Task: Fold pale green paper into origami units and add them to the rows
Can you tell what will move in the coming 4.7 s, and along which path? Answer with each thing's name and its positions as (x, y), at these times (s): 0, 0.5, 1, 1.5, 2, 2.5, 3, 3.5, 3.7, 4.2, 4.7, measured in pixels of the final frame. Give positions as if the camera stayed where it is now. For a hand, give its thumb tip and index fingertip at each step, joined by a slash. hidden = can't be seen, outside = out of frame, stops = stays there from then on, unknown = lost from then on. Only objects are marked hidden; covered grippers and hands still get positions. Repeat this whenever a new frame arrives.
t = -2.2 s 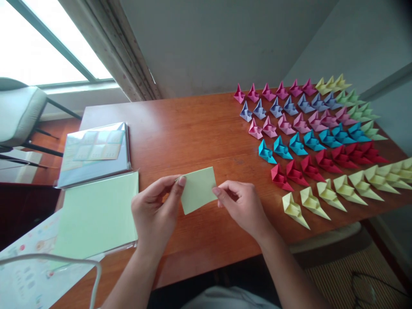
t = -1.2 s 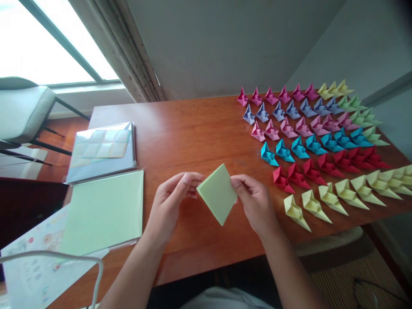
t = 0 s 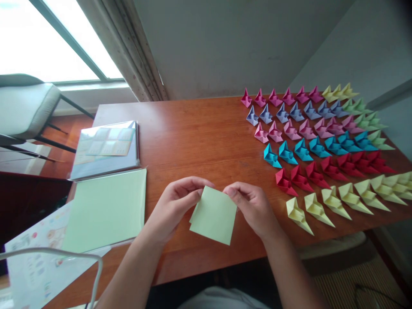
pale green folded paper: (214, 215) (209, 214) (209, 210) (220, 203) (221, 204) (220, 206) stops
left hand: (209, 190)/(212, 189) (208, 187)/(209, 188) (208, 189)/(211, 191) (210, 191)/(215, 192) (206, 207)/(212, 197) (202, 210)/(214, 192) stops
right hand: (226, 188)/(223, 201) (221, 191)/(218, 201) (204, 242)/(213, 193) (234, 201)/(233, 205) (238, 196)/(237, 197) (240, 197)/(242, 201) (241, 198)/(236, 192) (242, 211)/(232, 200) (239, 219)/(225, 211) (238, 220)/(225, 215) (238, 220)/(225, 217)

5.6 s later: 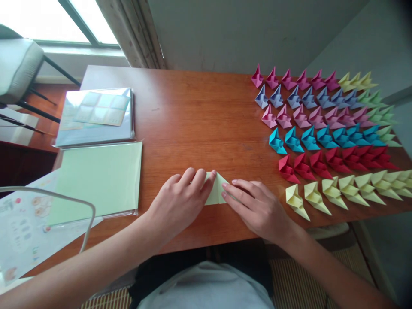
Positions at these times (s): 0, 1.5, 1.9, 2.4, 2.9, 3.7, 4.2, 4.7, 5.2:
pale green folded paper: (216, 189) (218, 190) (218, 189) (218, 189) (213, 189) (217, 210) (217, 193) stops
left hand: (201, 189)/(214, 173) (213, 206)/(219, 188) (214, 208)/(219, 188) (213, 205)/(219, 187) (214, 196)/(217, 187) (209, 197)/(209, 194) (207, 193)/(213, 184) (201, 193)/(213, 178) (203, 193)/(213, 179)
right hand: (235, 204)/(223, 197) (218, 168)/(229, 178) (229, 180)/(245, 188) (249, 190)/(252, 198) (240, 200)/(239, 209) (247, 198)/(246, 176) (241, 180)/(241, 181) (239, 181)/(239, 182) (239, 182)/(235, 178)

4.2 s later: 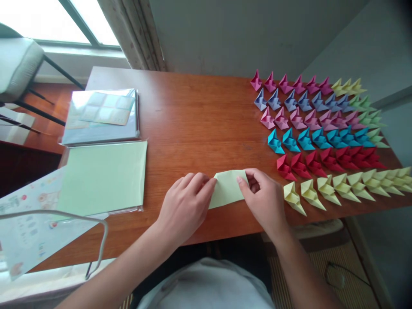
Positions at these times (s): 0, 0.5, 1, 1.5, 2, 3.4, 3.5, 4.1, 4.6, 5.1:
left hand: (209, 190)/(215, 182) (203, 190)/(215, 176) (205, 190)/(214, 176) (206, 191)/(214, 177) (207, 190)/(215, 177) (209, 202)/(221, 192) stops
right hand: (241, 178)/(241, 179) (240, 179)/(239, 180) (239, 179)/(235, 176) (233, 202)/(225, 196) (234, 203)/(223, 197) (233, 203)/(222, 198) (233, 204)/(222, 198) (233, 206)/(225, 203) (233, 208)/(225, 205) (220, 174)/(224, 177)

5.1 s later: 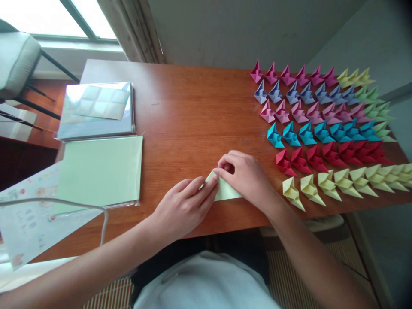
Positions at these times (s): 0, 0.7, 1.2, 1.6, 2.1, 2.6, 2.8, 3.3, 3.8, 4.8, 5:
pale green folded paper: (220, 188) (221, 187) (221, 187) (222, 186) (229, 175) (231, 175) (230, 172) (228, 171) (235, 174) (224, 189) (223, 184)
left hand: (207, 197)/(217, 187) (206, 197)/(216, 187) (206, 197)/(217, 187) (215, 198)/(221, 181) (228, 190)/(229, 162) (237, 184)/(234, 165) (235, 180)/(233, 161) (235, 183)/(232, 161) (237, 186)/(232, 164) (233, 183)/(233, 177) (233, 184)/(227, 179)
right hand: (217, 169)/(221, 172) (233, 180)/(247, 183) (251, 188)/(254, 194) (239, 189)/(243, 194) (248, 169)/(248, 158) (233, 176)/(235, 165) (228, 184)/(233, 162) (229, 187)/(231, 158) (235, 177)/(231, 158) (236, 184)/(221, 174) (244, 187)/(231, 172)

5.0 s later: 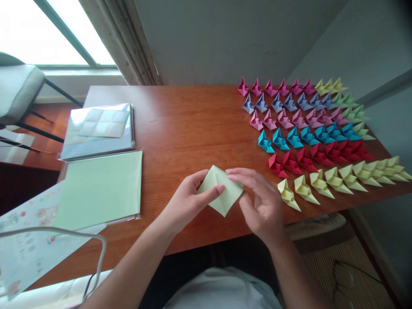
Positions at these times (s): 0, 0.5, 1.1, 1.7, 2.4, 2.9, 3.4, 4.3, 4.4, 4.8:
pale green folded paper: (221, 191) (222, 197) (223, 197) (219, 190) (225, 204) (224, 200) (218, 193) (210, 191) stops
left hand: (230, 190)/(224, 186) (232, 195)/(228, 198) (228, 187)/(223, 197) (228, 185)/(220, 191) (230, 198)/(224, 206) (227, 189)/(219, 203) (221, 181)/(214, 197) (200, 192)/(211, 179) (201, 196)/(214, 189) (201, 201)/(210, 192)
right hand: (241, 191)/(227, 178) (226, 178)/(224, 183) (234, 169)/(227, 175) (222, 189)/(223, 187) (223, 178)/(223, 184) (225, 183)/(228, 192) (228, 181)/(230, 190) (220, 183)/(217, 187) (221, 183)/(219, 188) (210, 177)/(204, 178)

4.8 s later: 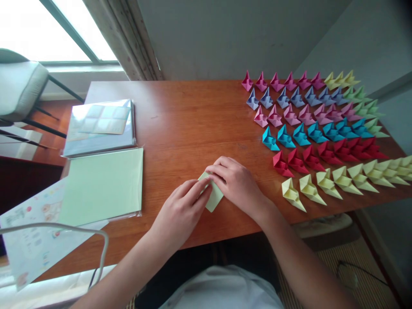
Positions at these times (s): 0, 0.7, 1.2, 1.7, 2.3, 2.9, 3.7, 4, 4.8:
left hand: (202, 199)/(211, 190) (226, 257)/(216, 216) (200, 204)/(209, 194) (200, 201)/(211, 194) (203, 199)/(213, 191) (212, 199)/(215, 194) (211, 191)/(213, 190) (207, 185)/(209, 171) (204, 181)/(207, 173)
right hand: (211, 175)/(205, 176) (208, 175)/(205, 176) (215, 174)/(209, 175) (228, 184)/(221, 177) (224, 196)/(216, 194) (220, 195)/(215, 198) (224, 190)/(220, 192) (217, 182)/(220, 188) (216, 176)/(220, 184)

